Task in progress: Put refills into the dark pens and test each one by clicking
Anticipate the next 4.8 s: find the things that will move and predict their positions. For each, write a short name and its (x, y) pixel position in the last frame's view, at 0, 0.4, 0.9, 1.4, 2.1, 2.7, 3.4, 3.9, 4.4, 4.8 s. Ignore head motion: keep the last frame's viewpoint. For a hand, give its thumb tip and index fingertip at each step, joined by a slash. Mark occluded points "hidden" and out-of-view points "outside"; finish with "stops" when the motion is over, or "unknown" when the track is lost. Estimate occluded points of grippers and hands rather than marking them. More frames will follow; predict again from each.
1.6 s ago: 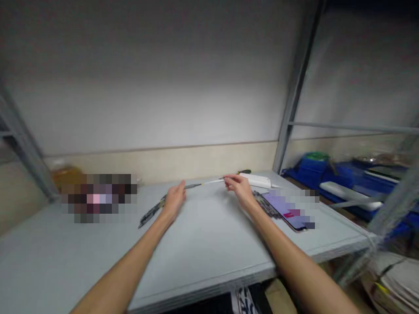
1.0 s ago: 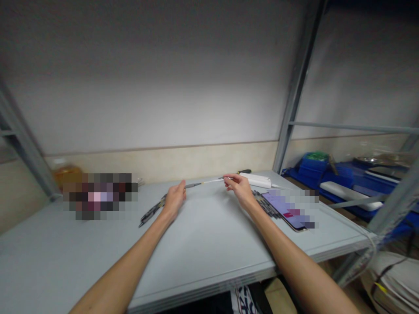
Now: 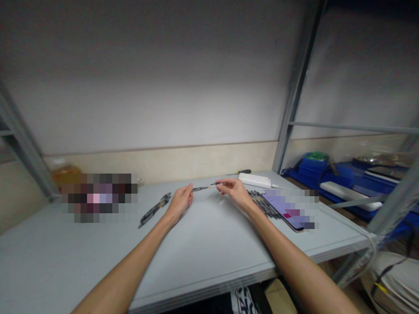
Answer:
dark click pen: (197, 189) (200, 188) (197, 186) (199, 187) (202, 190) (201, 189) (205, 190) (204, 187) (210, 190) (212, 187)
left hand: (193, 183)/(192, 196) (197, 187)/(195, 189) (194, 186)/(192, 187) (194, 185)/(192, 187) (198, 189)/(193, 190) (197, 188)/(193, 190) (197, 191)/(197, 191) (195, 188)/(193, 188) (196, 196)/(205, 196) (200, 195)/(207, 196)
right hand: (217, 186)/(215, 183) (217, 181)/(220, 197) (218, 181)/(221, 193) (215, 185)/(217, 195) (215, 188)/(218, 194) (216, 187)/(215, 190) (218, 186)/(224, 194) (217, 183)/(218, 187) (224, 187)/(220, 185) (224, 179)/(222, 180)

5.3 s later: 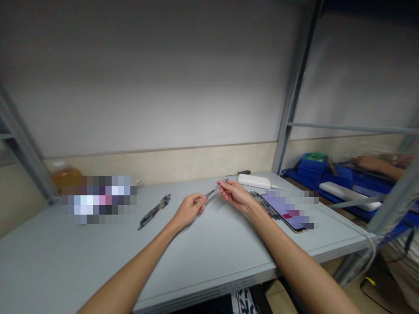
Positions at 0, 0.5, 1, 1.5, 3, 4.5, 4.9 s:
dark click pen: (213, 191) (214, 189) (219, 192) (233, 202) (233, 201) hidden hidden
left hand: (208, 196)/(208, 204) (207, 194)/(207, 203) (214, 203)/(214, 209) (209, 199)/(210, 206) (211, 202)/(209, 212) stops
right hand: (218, 182)/(218, 184) (219, 181)/(223, 185) (225, 175)/(221, 179) (235, 176)/(240, 185) (236, 176)/(240, 185) (234, 193)/(236, 192) (240, 192)/(235, 189)

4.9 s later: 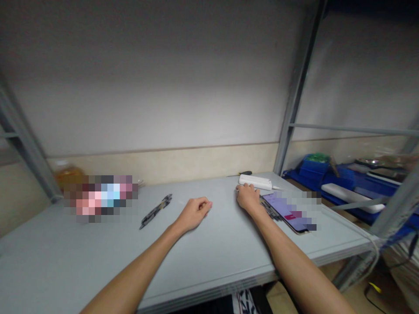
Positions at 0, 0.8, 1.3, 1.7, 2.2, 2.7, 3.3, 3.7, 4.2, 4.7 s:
left hand: (212, 203)/(211, 212) (208, 202)/(207, 208) (183, 200)/(183, 195) (179, 201)/(181, 195) (174, 201)/(179, 197) (174, 202)/(178, 193) (174, 202)/(179, 194) (173, 202)/(178, 194) (172, 201)/(178, 195) (173, 198)/(178, 195)
right hand: (241, 193)/(237, 190) (238, 192)/(235, 188) (227, 196)/(225, 193) (228, 196)/(226, 194) (224, 198)/(221, 197) (222, 200)/(219, 198) stops

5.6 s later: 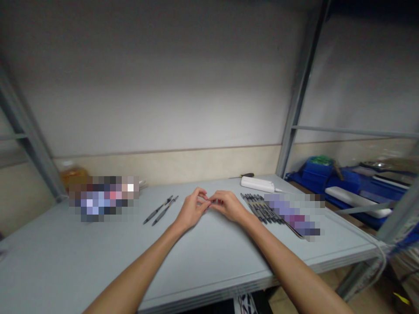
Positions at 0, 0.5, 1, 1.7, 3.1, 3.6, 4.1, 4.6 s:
dark click pen: (209, 201) (207, 197) (213, 205) (212, 198) (203, 191) (199, 194) (194, 191) (190, 189)
left hand: (211, 201)/(208, 195) (201, 198)/(203, 199) (208, 205)/(208, 209) (206, 198)/(208, 202) (200, 193)/(197, 190) (194, 186)/(190, 203) (189, 184)/(186, 199) (185, 183)/(183, 198)
right hand: (209, 206)/(207, 205) (217, 194)/(217, 196) (215, 206)/(219, 208) (218, 198)/(223, 202) (217, 191)/(217, 191) (218, 194)/(218, 192) (221, 190)/(221, 187) (223, 187)/(222, 185)

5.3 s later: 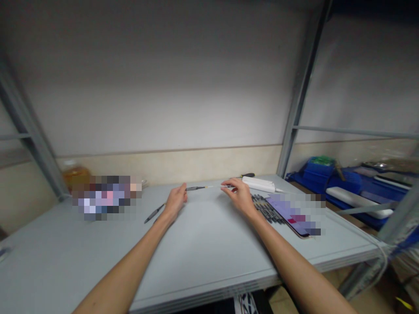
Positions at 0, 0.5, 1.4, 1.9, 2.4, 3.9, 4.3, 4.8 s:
dark click pen: (191, 188) (191, 189) (198, 192) (204, 193) (201, 190) (202, 190) (204, 192) (206, 193)
left hand: (187, 183)/(185, 197) (186, 183)/(185, 198) (193, 185)/(189, 201) (200, 192)/(197, 195) (197, 190)/(193, 190) (197, 190)/(193, 191) (200, 191)/(199, 194) (198, 192)/(199, 192)
right hand: (222, 187)/(221, 186) (222, 188)/(221, 186) (216, 193)/(215, 190) (215, 193)/(214, 197) (218, 189)/(219, 195) (217, 190)/(217, 194) (217, 191)/(216, 193) (217, 192)/(217, 200)

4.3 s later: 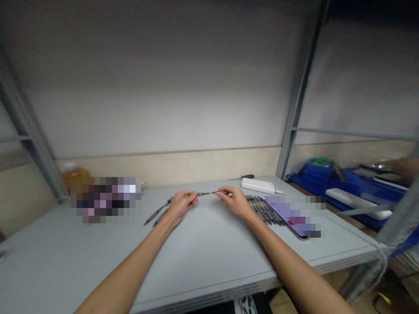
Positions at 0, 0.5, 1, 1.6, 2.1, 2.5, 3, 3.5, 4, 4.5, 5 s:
dark click pen: (204, 194) (206, 195) (220, 194) (238, 203) (239, 201) (239, 201) (236, 198) (235, 197) hidden hidden hidden
left hand: (200, 193)/(199, 196) (198, 194)/(199, 194) (212, 206)/(211, 205) (209, 205)/(208, 210) (208, 208)/(208, 212) (209, 208)/(208, 213) (209, 209)/(209, 214) (209, 210)/(209, 215) (208, 210)/(209, 215) (180, 204)/(182, 198) (176, 203)/(179, 198)
right hand: (217, 193)/(216, 195) (217, 194)/(217, 202) (226, 180)/(225, 184) (240, 179)/(246, 190) (242, 177)/(245, 189) (242, 177)/(246, 188) (238, 179)/(236, 182) (232, 196)/(232, 196) (245, 196)/(241, 197) (233, 196)/(232, 190) (226, 198)/(223, 193)

